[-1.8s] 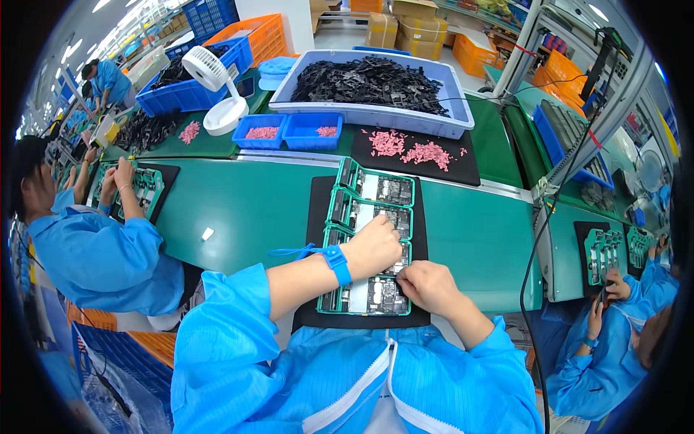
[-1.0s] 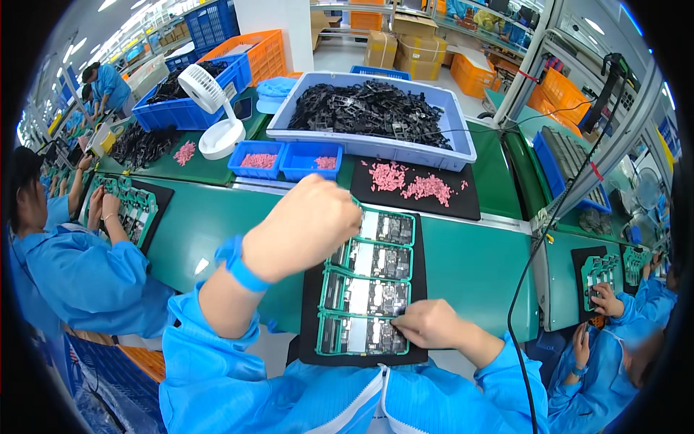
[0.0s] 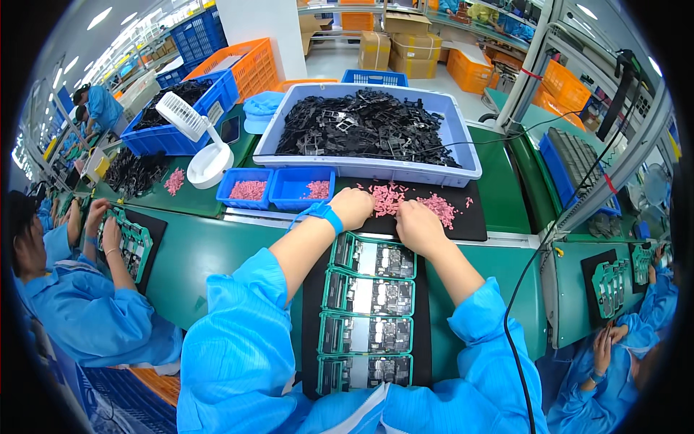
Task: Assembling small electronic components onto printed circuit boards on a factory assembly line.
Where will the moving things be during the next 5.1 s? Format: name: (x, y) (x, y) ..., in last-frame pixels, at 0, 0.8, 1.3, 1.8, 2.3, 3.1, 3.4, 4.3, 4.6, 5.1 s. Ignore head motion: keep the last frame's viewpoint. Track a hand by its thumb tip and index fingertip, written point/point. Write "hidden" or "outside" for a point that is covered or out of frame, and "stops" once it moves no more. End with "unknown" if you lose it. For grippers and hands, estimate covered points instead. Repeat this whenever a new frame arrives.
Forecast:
black tray with four green phone housings: (368, 315) (368, 315) (368, 315) (368, 315) (368, 315) (368, 315) (368, 315) (371, 308) (391, 315) (540, 302)
left hand: (365, 214)/(363, 212) (393, 258)/(388, 258) (392, 258)/(390, 258) (389, 267)/(390, 262) (386, 266)/(393, 260) (308, 241)/(311, 237) (310, 241)/(313, 236) (308, 238)/(311, 234) (308, 238)/(308, 230) (364, 231)/(364, 230)
right hand: (403, 220)/(404, 216) (423, 282)/(425, 280) (425, 280)/(425, 277) (425, 278)/(426, 277) (400, 299)/(401, 296) (408, 303)/(399, 302) (411, 305)/(396, 302) (406, 250)/(422, 244) (451, 274)/(460, 261) (581, 314)/(587, 314)

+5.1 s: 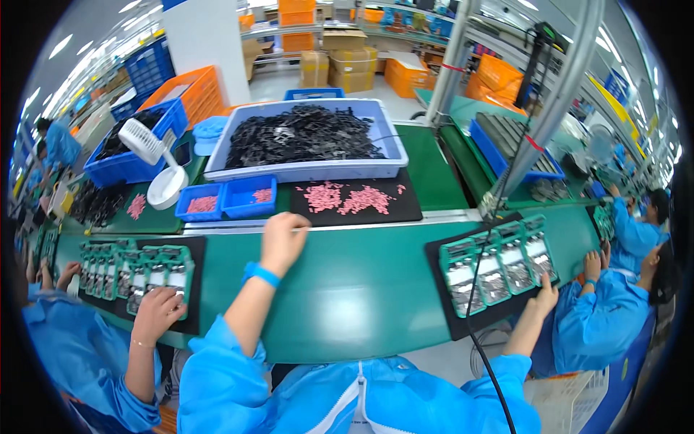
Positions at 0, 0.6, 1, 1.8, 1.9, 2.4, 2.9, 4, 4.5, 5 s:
black tray with four green phone housings: (161, 279) (161, 279) (161, 279) (161, 279) (161, 279) (161, 279) (184, 295) (344, 301) stops
left hand: (305, 229)/(305, 229) (349, 211)/(348, 212) (336, 223)/(335, 226) (195, 321)/(192, 322) (193, 320)/(191, 322) (184, 321)/(183, 322) (160, 344)/(161, 344) (401, 389)/(404, 392) (283, 386)/(280, 381) (358, 242)/(354, 238)
right hand: (542, 273)/(549, 272) (520, 282)/(540, 274) (403, 275)/(404, 266) (349, 210)/(350, 209) (308, 235)/(311, 237) (199, 322)/(202, 325) (234, 329)/(236, 329) (388, 227)/(391, 226) (377, 238)/(378, 237) (376, 245)/(376, 243)

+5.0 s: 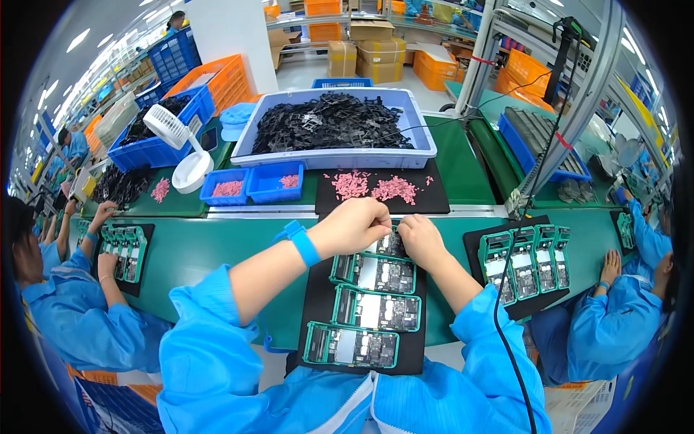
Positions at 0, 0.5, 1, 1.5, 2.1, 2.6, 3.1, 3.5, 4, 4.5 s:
left hand: (386, 231)/(383, 227) (390, 256)/(388, 253) (392, 262)/(389, 261) (391, 264)/(388, 263) (362, 261)/(369, 249) (351, 199)/(350, 196) (363, 201)/(363, 199) stops
right hand: (403, 236)/(403, 234) (406, 241)/(401, 234) (407, 242)/(398, 232) (408, 241)/(398, 231) (408, 240)/(398, 232) (388, 203)/(386, 202) (391, 203)/(392, 199) (387, 204)/(385, 201) (395, 205)/(394, 202) (417, 223)/(419, 226)

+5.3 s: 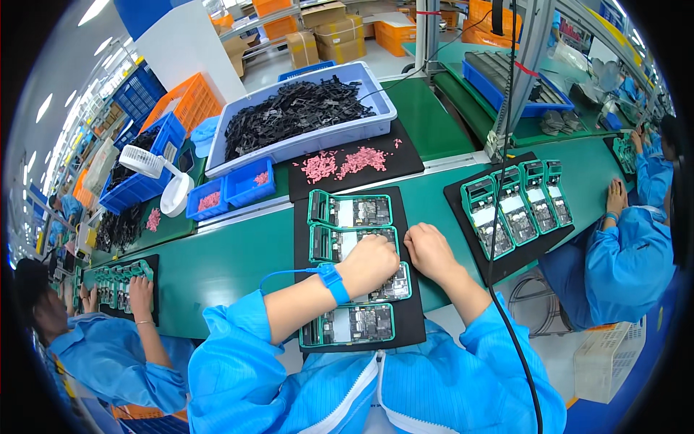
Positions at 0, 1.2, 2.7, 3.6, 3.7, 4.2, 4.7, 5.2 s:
left hand: (387, 268)/(384, 266) (357, 246)/(359, 240) (313, 187)/(312, 186) (370, 213)/(369, 212) (373, 215)/(372, 216) (370, 219)/(372, 217) (367, 227)/(369, 222) (297, 286)/(299, 261)
right hand: (409, 242)/(411, 241) (385, 310)/(388, 310) (336, 175)/(336, 173) (406, 213)/(408, 214) (405, 215)/(407, 214) (405, 216)/(406, 214) (388, 249)/(392, 248) (389, 249)/(391, 248)

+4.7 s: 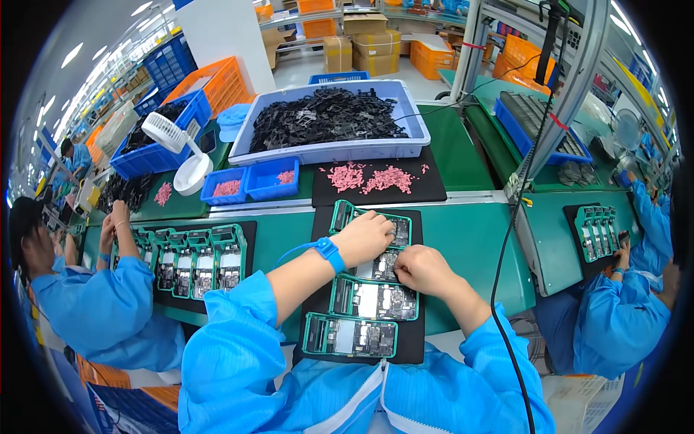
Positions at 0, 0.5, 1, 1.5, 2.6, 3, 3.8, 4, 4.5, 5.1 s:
black tray with four green phone housings: (364, 283) (364, 283) (364, 283) (364, 283) (467, 270) (513, 257) (514, 251) stops
black tray with four green phone housings: (203, 263) (203, 263) (203, 263) (203, 263) (209, 272) (211, 274) (211, 269) (204, 267) (255, 281) (358, 275)
left hand: (383, 245)/(386, 240) (316, 294)/(325, 270) (269, 315)/(269, 296) (212, 290)/(210, 278) (159, 271)/(158, 270) (158, 273)/(156, 272) (159, 271)/(160, 274) (159, 270)/(161, 273) (185, 300)/(193, 296) (351, 368)/(365, 361)
right hand: (400, 270)/(404, 269) (401, 270)/(403, 270) (401, 270)/(404, 269) (422, 265)/(405, 254) (540, 267)/(539, 264) (561, 275)/(565, 272) (245, 303)/(249, 305) (237, 311)/(246, 308) (318, 313)/(320, 303) (412, 203)/(411, 206)

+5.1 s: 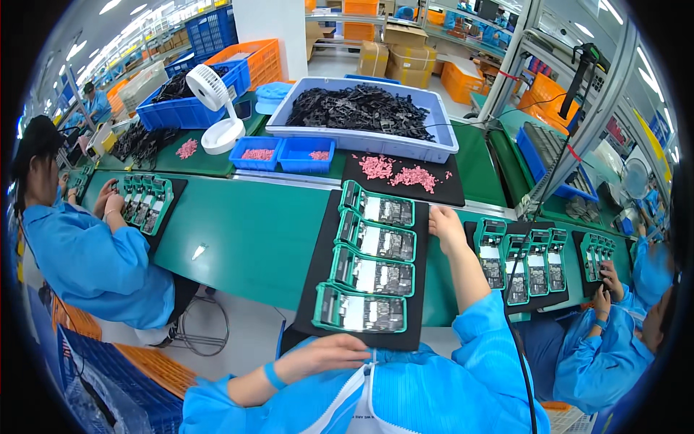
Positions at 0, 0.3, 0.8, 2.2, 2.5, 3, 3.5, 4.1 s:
left hand: (352, 351)/(365, 347) (343, 347)/(356, 342) (315, 265)/(325, 252) (390, 204)/(389, 204) (389, 204)/(385, 204) (383, 210)/(384, 209) (387, 208)/(390, 207) (380, 188)/(382, 188)
right hand: (429, 206)/(426, 209) (421, 203)/(421, 205) (390, 191)/(394, 192) (409, 201)/(413, 198) (413, 203)/(413, 198) (412, 205)/(413, 206) (401, 238)/(403, 237) (403, 249)/(404, 248)

